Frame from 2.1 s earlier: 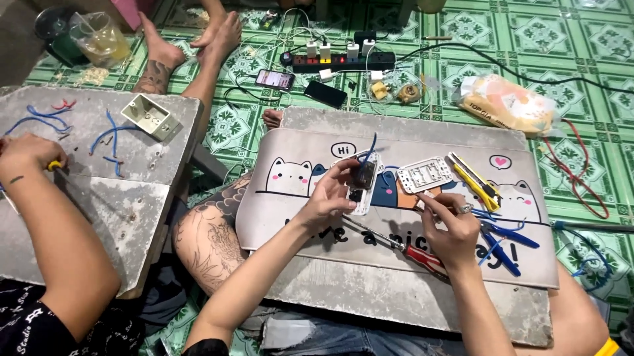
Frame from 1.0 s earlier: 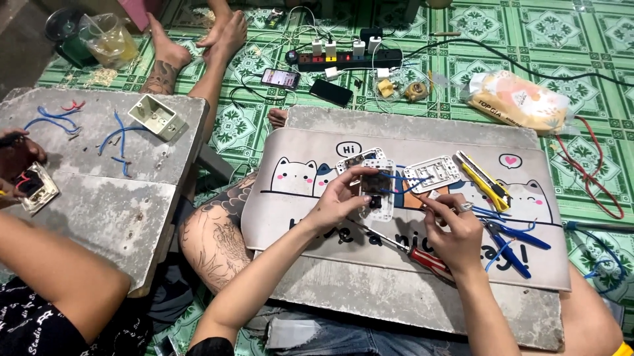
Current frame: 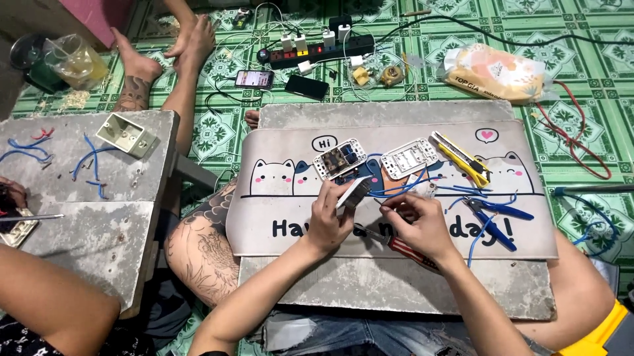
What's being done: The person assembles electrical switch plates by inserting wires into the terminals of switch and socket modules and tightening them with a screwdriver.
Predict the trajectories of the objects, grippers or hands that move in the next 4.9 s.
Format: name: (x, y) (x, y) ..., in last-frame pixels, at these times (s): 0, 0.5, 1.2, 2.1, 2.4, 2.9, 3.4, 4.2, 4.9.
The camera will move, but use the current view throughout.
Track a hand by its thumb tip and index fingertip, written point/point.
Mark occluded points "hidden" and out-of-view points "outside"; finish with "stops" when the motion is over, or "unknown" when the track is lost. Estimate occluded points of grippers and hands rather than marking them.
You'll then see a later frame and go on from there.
white switch plate with black modules and blue wires: (354, 194) (357, 197) (362, 199) (363, 198) (362, 199) (360, 208) (358, 213) (360, 209) (358, 208)
left hand: (355, 199)/(354, 186) (355, 202)/(354, 193) (367, 205)/(362, 195) (365, 204)/(362, 194) (365, 204)/(362, 194) (373, 209)/(367, 191) (374, 210)/(374, 190) (370, 206)/(371, 184) (371, 204)/(370, 182)

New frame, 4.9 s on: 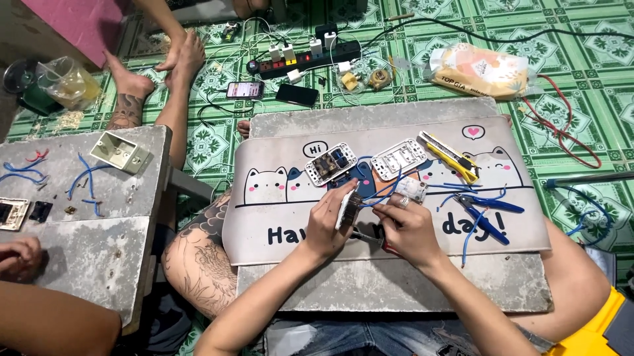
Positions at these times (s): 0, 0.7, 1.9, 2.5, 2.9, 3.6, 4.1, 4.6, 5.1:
white switch plate with black modules and blue wires: (348, 211) (346, 204) (346, 229) (345, 229) (347, 224) (329, 199) stops
small green-handled screwdriver: hidden hidden (392, 225) hidden hidden (379, 216) (381, 218) (383, 211) (379, 209)
left hand: (361, 206)/(357, 184) (363, 207)/(352, 181) (343, 207)/(358, 199) (358, 219)/(366, 211) (356, 210)/(363, 206) (354, 202)/(343, 178) (352, 202)/(343, 180) (345, 199)/(340, 177) (339, 197)/(338, 176)
right hand: (377, 209)/(374, 211) (378, 206)/(377, 212) (371, 216)/(366, 212) (371, 221)/(369, 219) (370, 235)/(362, 221) (381, 220)/(361, 207) (380, 218)/(359, 221) (373, 212)/(366, 206) (375, 213)/(366, 208)

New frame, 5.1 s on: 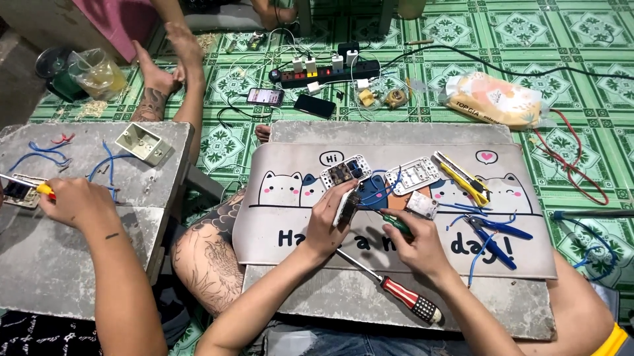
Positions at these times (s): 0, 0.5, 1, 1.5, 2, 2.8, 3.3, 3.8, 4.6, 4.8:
right hand: (389, 225)/(381, 219) (387, 224)/(385, 221) (386, 222)/(382, 223) (386, 222)/(381, 219) (392, 214)/(382, 235) (395, 214)/(383, 222) (397, 209)/(383, 220) (395, 212)/(383, 222) (398, 212)/(384, 224) (391, 216)/(387, 218)

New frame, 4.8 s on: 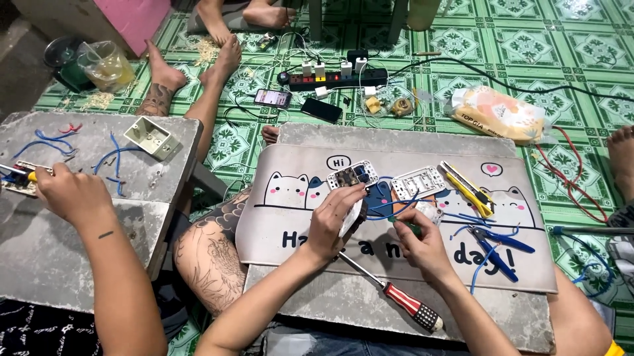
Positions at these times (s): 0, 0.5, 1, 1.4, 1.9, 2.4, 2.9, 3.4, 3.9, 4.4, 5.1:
right hand: (398, 222)/(393, 224) (408, 220)/(401, 213) (412, 222)/(415, 194) (405, 225)/(417, 189) (410, 222)/(414, 190) (407, 222)/(415, 187) (412, 220)/(412, 193) (404, 222)/(405, 190) (406, 222)/(403, 194) (406, 218)/(397, 197) (411, 219)/(404, 195)

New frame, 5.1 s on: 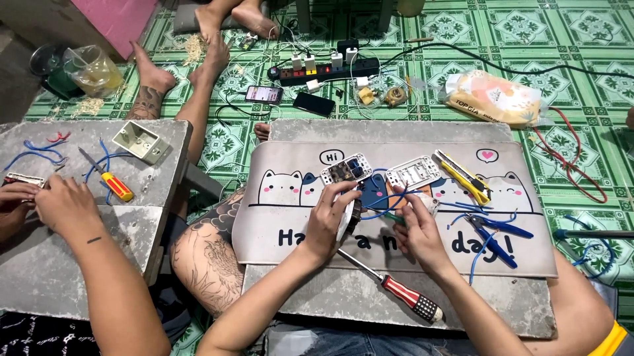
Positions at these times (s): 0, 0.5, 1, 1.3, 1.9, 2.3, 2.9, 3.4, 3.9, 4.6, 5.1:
white switch plate with black modules and blue wires: (349, 218) (348, 216) (348, 217) (348, 217) (347, 217) (349, 217) (342, 205) (341, 205) (344, 207) stops
left hand: (362, 207)/(360, 194) (367, 210)/(360, 191) (364, 211)/(361, 190) (362, 210)/(360, 190) (360, 209)/(359, 191) (363, 213)/(363, 194) (371, 211)/(357, 187) stops
right hand: (405, 211)/(397, 187) (404, 212)/(403, 183) (408, 213)/(405, 187) (408, 213)/(408, 184) (402, 214)/(404, 182) (401, 215)/(401, 183) (395, 216)/(396, 201) (401, 218)/(406, 186) (403, 217)/(413, 187) (405, 220)/(401, 198) (403, 219)/(401, 197)

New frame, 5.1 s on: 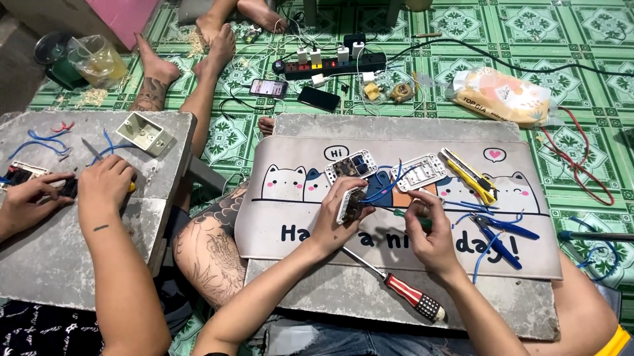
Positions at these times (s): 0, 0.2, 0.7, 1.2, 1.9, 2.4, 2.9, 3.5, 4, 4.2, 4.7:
white switch plate with black modules and blue wires: (350, 205) (351, 204) (352, 205) (350, 196) (356, 206) (365, 190) (364, 194) (363, 191) (365, 190) (356, 184) (371, 198)
small green-handled screwdriver: (406, 215) (407, 216) (406, 215) (422, 231) (416, 237) (415, 231) (412, 232) (409, 230) (451, 208) (412, 207) hidden
left hand: (377, 209)/(367, 185) (377, 210)/(367, 186) (373, 206)/(365, 185) (362, 214)/(345, 177) (360, 223)/(355, 172) (367, 213)/(346, 158) (372, 213)/(365, 177) (375, 212)/(372, 185) (374, 215)/(356, 169) (363, 208)/(350, 171) (359, 205)/(375, 194)
right hand: (409, 216)/(407, 194) (406, 217)/(408, 190) (412, 217)/(414, 187) (418, 237)/(425, 229) (413, 244)/(416, 242) (408, 233)/(414, 230) (409, 233)/(414, 232) (402, 229)/(406, 229) (450, 203)/(447, 195) (403, 211)/(407, 199) (353, 249)/(400, 176)

